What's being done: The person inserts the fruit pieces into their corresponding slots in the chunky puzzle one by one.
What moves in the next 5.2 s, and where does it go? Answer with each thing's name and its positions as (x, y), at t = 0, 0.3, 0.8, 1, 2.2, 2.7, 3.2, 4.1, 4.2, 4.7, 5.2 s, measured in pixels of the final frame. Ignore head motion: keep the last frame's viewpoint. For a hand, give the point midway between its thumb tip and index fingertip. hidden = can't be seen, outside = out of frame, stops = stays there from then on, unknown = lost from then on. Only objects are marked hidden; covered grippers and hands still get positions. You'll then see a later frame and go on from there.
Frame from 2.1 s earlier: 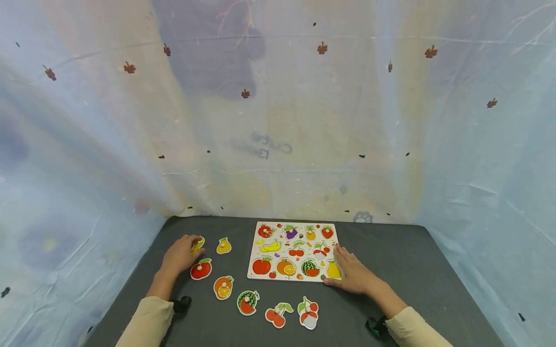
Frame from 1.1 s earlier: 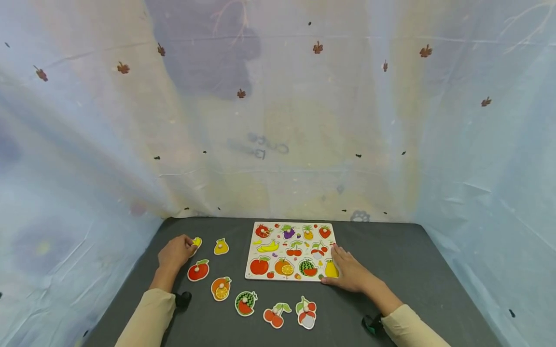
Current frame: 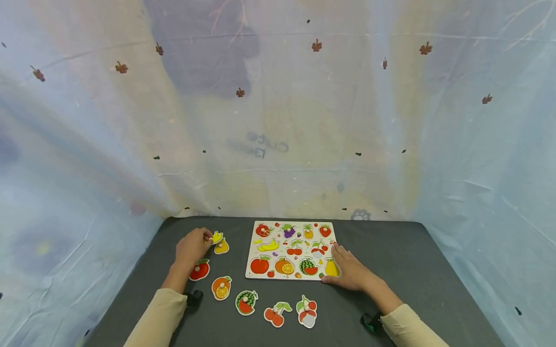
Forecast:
yellow banana puzzle piece: (216, 238) (227, 239) (241, 242) (245, 243) (271, 245) stops
left hand: (207, 242) (217, 242) (231, 244) (236, 245) (261, 246) (265, 247) (266, 248) (266, 253) (267, 255) (270, 269) (269, 290)

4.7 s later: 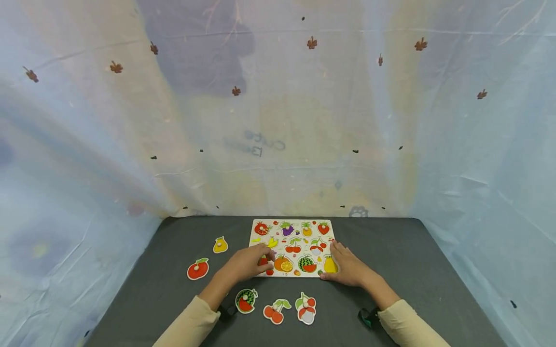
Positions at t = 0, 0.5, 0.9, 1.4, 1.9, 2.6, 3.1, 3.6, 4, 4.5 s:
red cherries puzzle piece: (276, 311) (276, 311) (276, 311) (276, 311) (277, 311) (277, 311) (278, 300) (279, 275) (281, 262) (285, 250)
left hand: (269, 267) (268, 288) (271, 301) (272, 314) (272, 312) (272, 311) (274, 300) (275, 276) (276, 262) (278, 251)

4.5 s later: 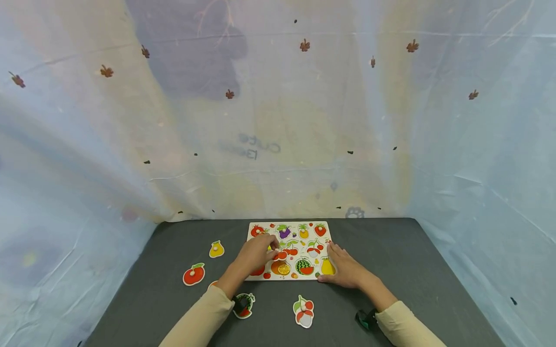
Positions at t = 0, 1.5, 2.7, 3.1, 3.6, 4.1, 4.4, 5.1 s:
left hand: (275, 254) (285, 248) (287, 248) (288, 254) (292, 267) (295, 280) (298, 290) (302, 306)

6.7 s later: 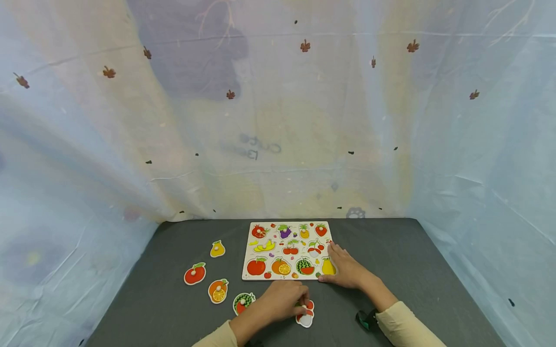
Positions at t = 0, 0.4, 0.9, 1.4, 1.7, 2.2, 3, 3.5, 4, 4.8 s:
red and white lychee puzzle piece: (305, 312) (302, 303) (300, 279) (300, 265) (303, 257) (308, 251) (316, 249) stops
left hand: (304, 312) (302, 301) (298, 277) (299, 263) (302, 257) (306, 248) (313, 246) (313, 245) (314, 248) (314, 249)

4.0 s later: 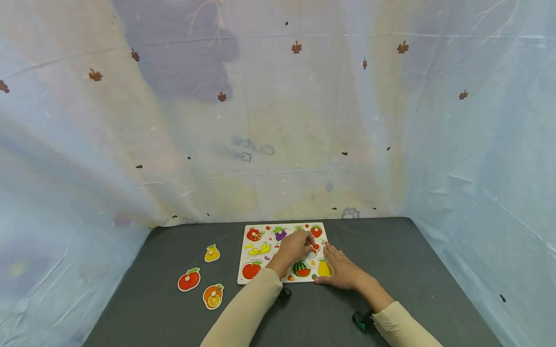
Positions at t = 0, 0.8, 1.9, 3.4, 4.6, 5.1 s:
left hand: (310, 250) (309, 251) (272, 251) (193, 268) (183, 281) (189, 275)

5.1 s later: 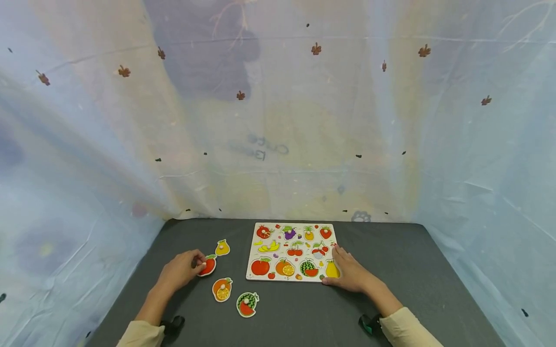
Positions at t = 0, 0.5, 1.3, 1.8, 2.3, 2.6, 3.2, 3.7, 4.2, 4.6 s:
red apple puzzle piece: (207, 266) (221, 263) (247, 265) (257, 266) stops
left hand: (201, 267) (215, 263) (242, 265) (253, 265) (256, 266) (256, 266) (256, 267) (256, 267) (245, 267) (233, 271)

